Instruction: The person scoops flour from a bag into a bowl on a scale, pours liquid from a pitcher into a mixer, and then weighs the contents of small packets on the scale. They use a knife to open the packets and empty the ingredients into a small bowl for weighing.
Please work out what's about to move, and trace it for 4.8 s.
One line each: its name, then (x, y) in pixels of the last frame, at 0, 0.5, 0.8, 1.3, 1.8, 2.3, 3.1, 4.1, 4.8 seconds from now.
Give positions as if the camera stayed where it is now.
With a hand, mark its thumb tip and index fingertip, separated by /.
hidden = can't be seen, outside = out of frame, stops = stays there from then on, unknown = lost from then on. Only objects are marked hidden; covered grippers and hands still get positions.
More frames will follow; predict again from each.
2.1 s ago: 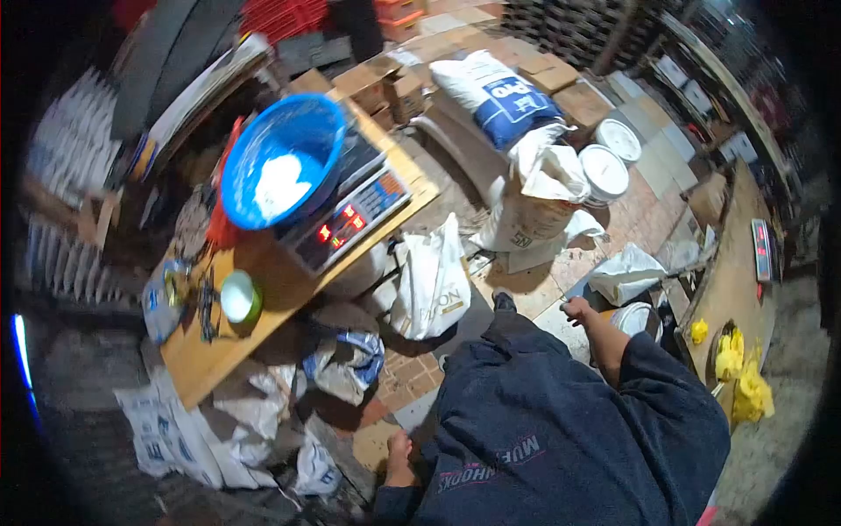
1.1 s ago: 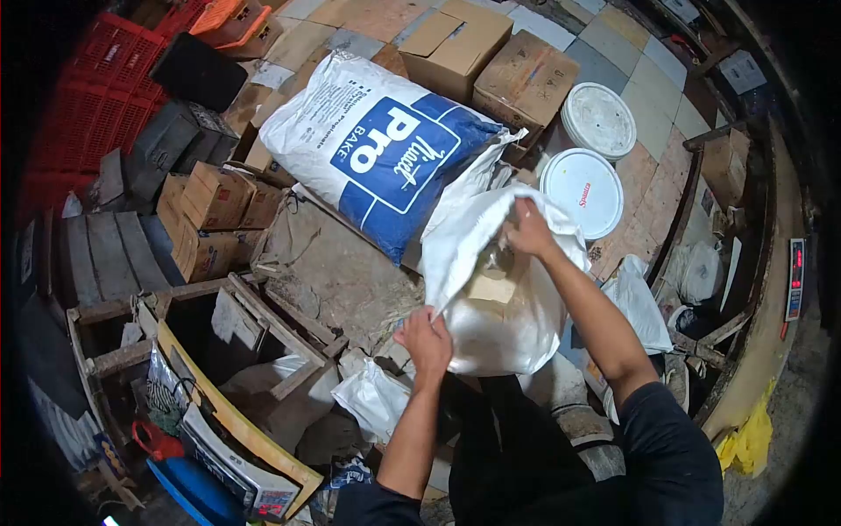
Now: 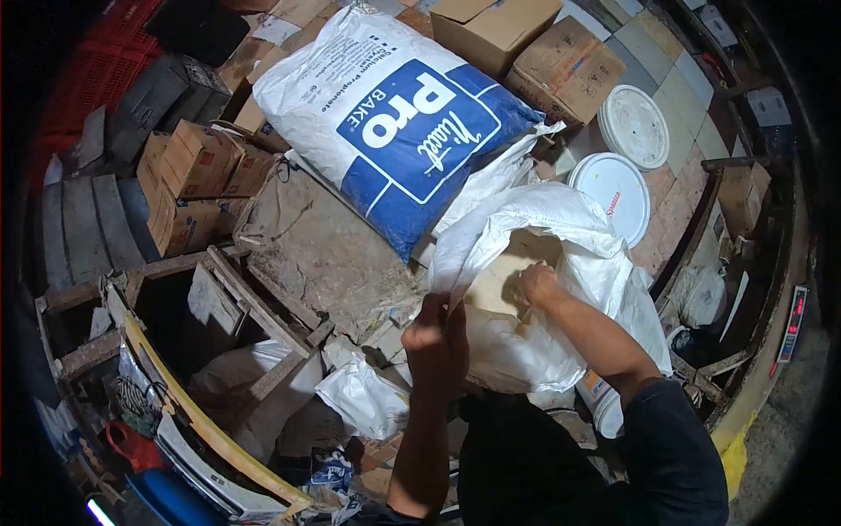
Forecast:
metal scoop: (515, 291) (511, 283) (509, 279) (505, 273) (499, 283) (536, 306) (573, 360) outside hidden
white woven flour sack: (528, 289) (520, 291) (522, 293) (525, 289) (519, 292) (514, 288) (510, 272) stops
left hand: (457, 305)/(450, 301) (460, 313)/(453, 307) (462, 313)/(453, 313) (487, 307)/(478, 301) (515, 364)/(469, 336) (521, 406)/(472, 382) (417, 476)/(379, 459) (421, 498)/(457, 468) outside
right hand: (529, 295)/(530, 289) (519, 265)/(520, 256) (516, 262)/(520, 259) (522, 273)/(526, 279) (525, 302)/(529, 297) (562, 318)/(562, 320) (603, 363)/(605, 358) (642, 514)/(654, 479) unknown

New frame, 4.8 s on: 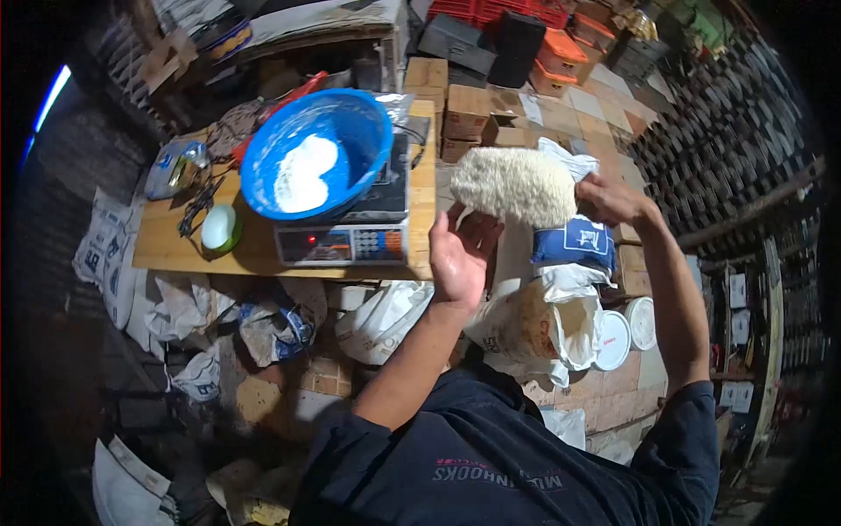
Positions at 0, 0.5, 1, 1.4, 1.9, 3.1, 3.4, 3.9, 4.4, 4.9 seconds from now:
metal scoop: (515, 185) (332, 141) (316, 149) (512, 153) (578, 335) (556, 323) (563, 316) (585, 321) (599, 325) (624, 309)
left hand: (435, 215)/(470, 197) (216, 300)/(225, 284) (206, 318)/(212, 305) (361, 252)/(367, 264) (549, 333)/(540, 331) (583, 325)/(574, 321) (573, 333)/(562, 334) (574, 332)/(566, 327) (516, 324)/(510, 319) (575, 282)/(579, 285)
right hand: (574, 187)/(590, 212) (361, 124)/(394, 138) (350, 136)/(355, 128) (540, 197)/(546, 217) (583, 346)/(578, 356) (557, 327)/(550, 333) (564, 326)/(559, 331) (595, 343)/(588, 350) (614, 346)/(607, 352) (647, 329)/(643, 336)

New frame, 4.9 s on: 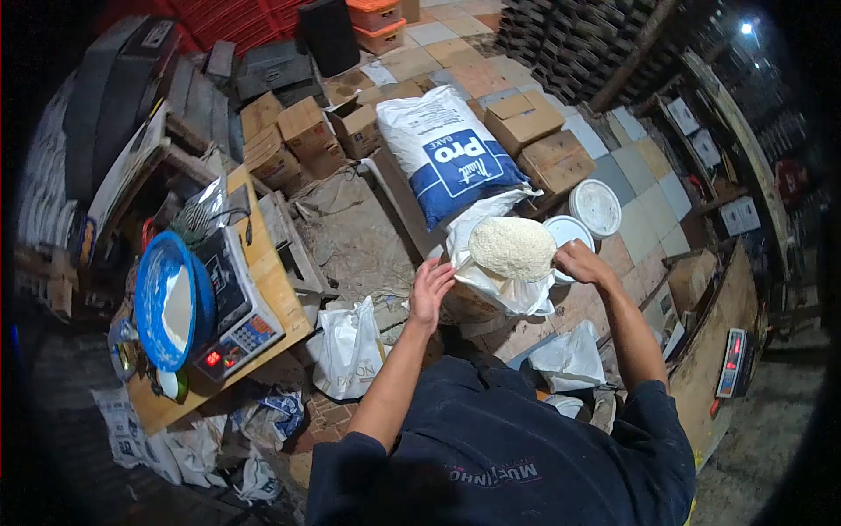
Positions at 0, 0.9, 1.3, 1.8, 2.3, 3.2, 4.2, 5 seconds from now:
metal scoop: (513, 249) (165, 280) (157, 317) (181, 256) (515, 266) hidden (503, 259) (520, 258)
white woven flour sack: (497, 280) (497, 280) (497, 280) (497, 280) (497, 280) (484, 294) (492, 277) (492, 265)
left hand: (421, 265)/(438, 258) (181, 403)/(181, 376) (185, 415)/(185, 394) (279, 351)/(288, 337) (473, 309)/(463, 317) (484, 287)/(481, 289) (489, 283)/(481, 289) (490, 291)/(472, 277)
right hand: (554, 257)/(557, 263) (170, 248)/(193, 255) (158, 303)/(166, 287) (211, 282)/(229, 274) (525, 279)/(529, 286) (470, 274)/(472, 279) (513, 274)/(509, 284) (545, 280)/(548, 287)

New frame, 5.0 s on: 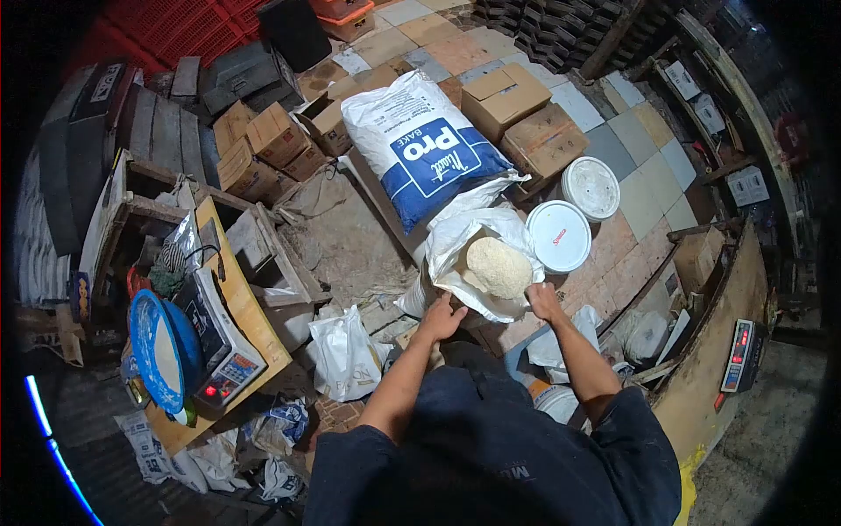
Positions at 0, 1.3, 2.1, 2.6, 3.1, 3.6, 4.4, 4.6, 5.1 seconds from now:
metal scoop: (498, 267) (204, 321) (147, 361) (215, 280) (495, 273) (489, 268) (482, 262) (482, 262) (489, 262)
white woven flour sack: (480, 260) (470, 271) (470, 271) (470, 271) (470, 271) (473, 285) (478, 283) (480, 279) (481, 268)
left hand: (464, 309)/(446, 292) (175, 403)/(176, 370) (193, 461)/(187, 437) (258, 389)/(271, 388) (448, 327)/(451, 332) (464, 318)/(459, 321) (469, 300)/(464, 310) (471, 306)/(463, 313) (468, 307)/(464, 306)
right hand: (526, 291)/(531, 296) (204, 305)/(232, 300) (152, 352)/(147, 341) (253, 319)/(274, 316) (504, 285)/(511, 291) (472, 272)/(475, 276) (483, 268)/(481, 276) (485, 273)/(482, 281) (508, 288)/(509, 291)

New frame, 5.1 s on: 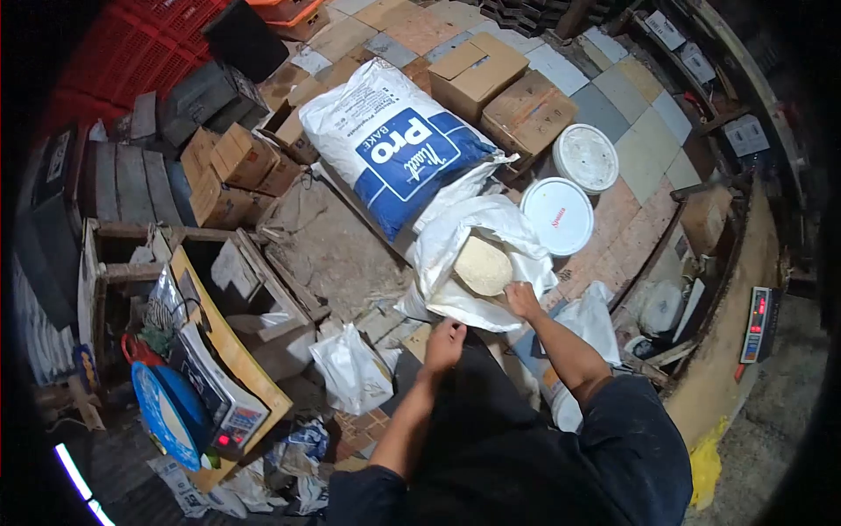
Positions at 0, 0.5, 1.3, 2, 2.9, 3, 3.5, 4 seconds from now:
metal scoop: (484, 266) (492, 284) (404, 338) (154, 451) (140, 436) (140, 410) (500, 271) hidden
left hand: (464, 328)/(459, 326) (449, 342)/(439, 324) (308, 358)/(337, 331) (191, 500)/(178, 475) (216, 469)/(220, 455) (229, 453)/(235, 440) (386, 386)/(383, 386) (385, 440)/(385, 445)
right hand: (508, 292)/(509, 294) (528, 306)/(533, 310) (463, 350)/(491, 344) (143, 445)/(155, 448) (157, 437)/(148, 426) (167, 424)/(166, 412) (525, 282)/(537, 292) (475, 262)/(476, 268)

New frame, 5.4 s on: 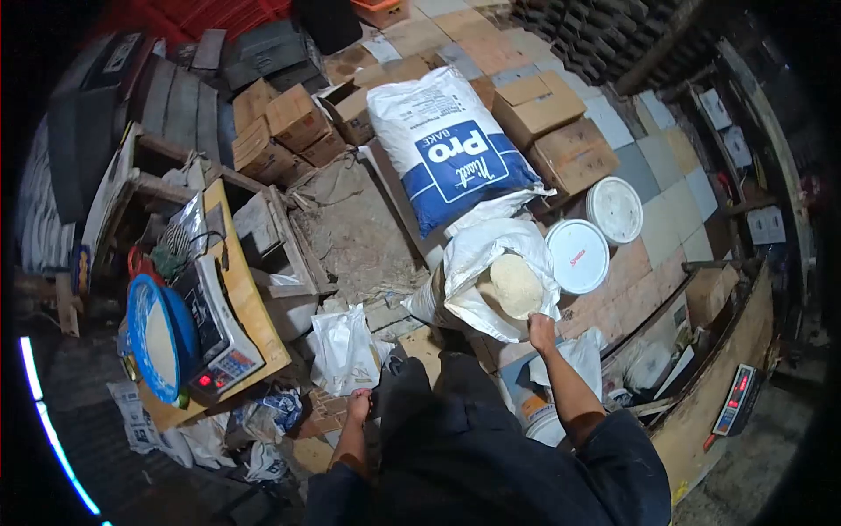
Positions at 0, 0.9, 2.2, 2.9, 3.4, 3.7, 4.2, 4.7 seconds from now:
metal scoop: (514, 285) (150, 349) (135, 355) (144, 347) (137, 346) stops
left hand: (369, 390)/(367, 390) (313, 417)/(316, 416) (319, 442)/(321, 441) (331, 443)/(335, 444) (335, 441)/(339, 440) (334, 443)/(338, 442) (333, 443)/(339, 441) (334, 447)/(340, 448)
right hand: (529, 317)/(531, 325) (156, 359)/(179, 352) (130, 349)/(142, 341) (136, 340)/(149, 326) (130, 340)/(146, 328) stops

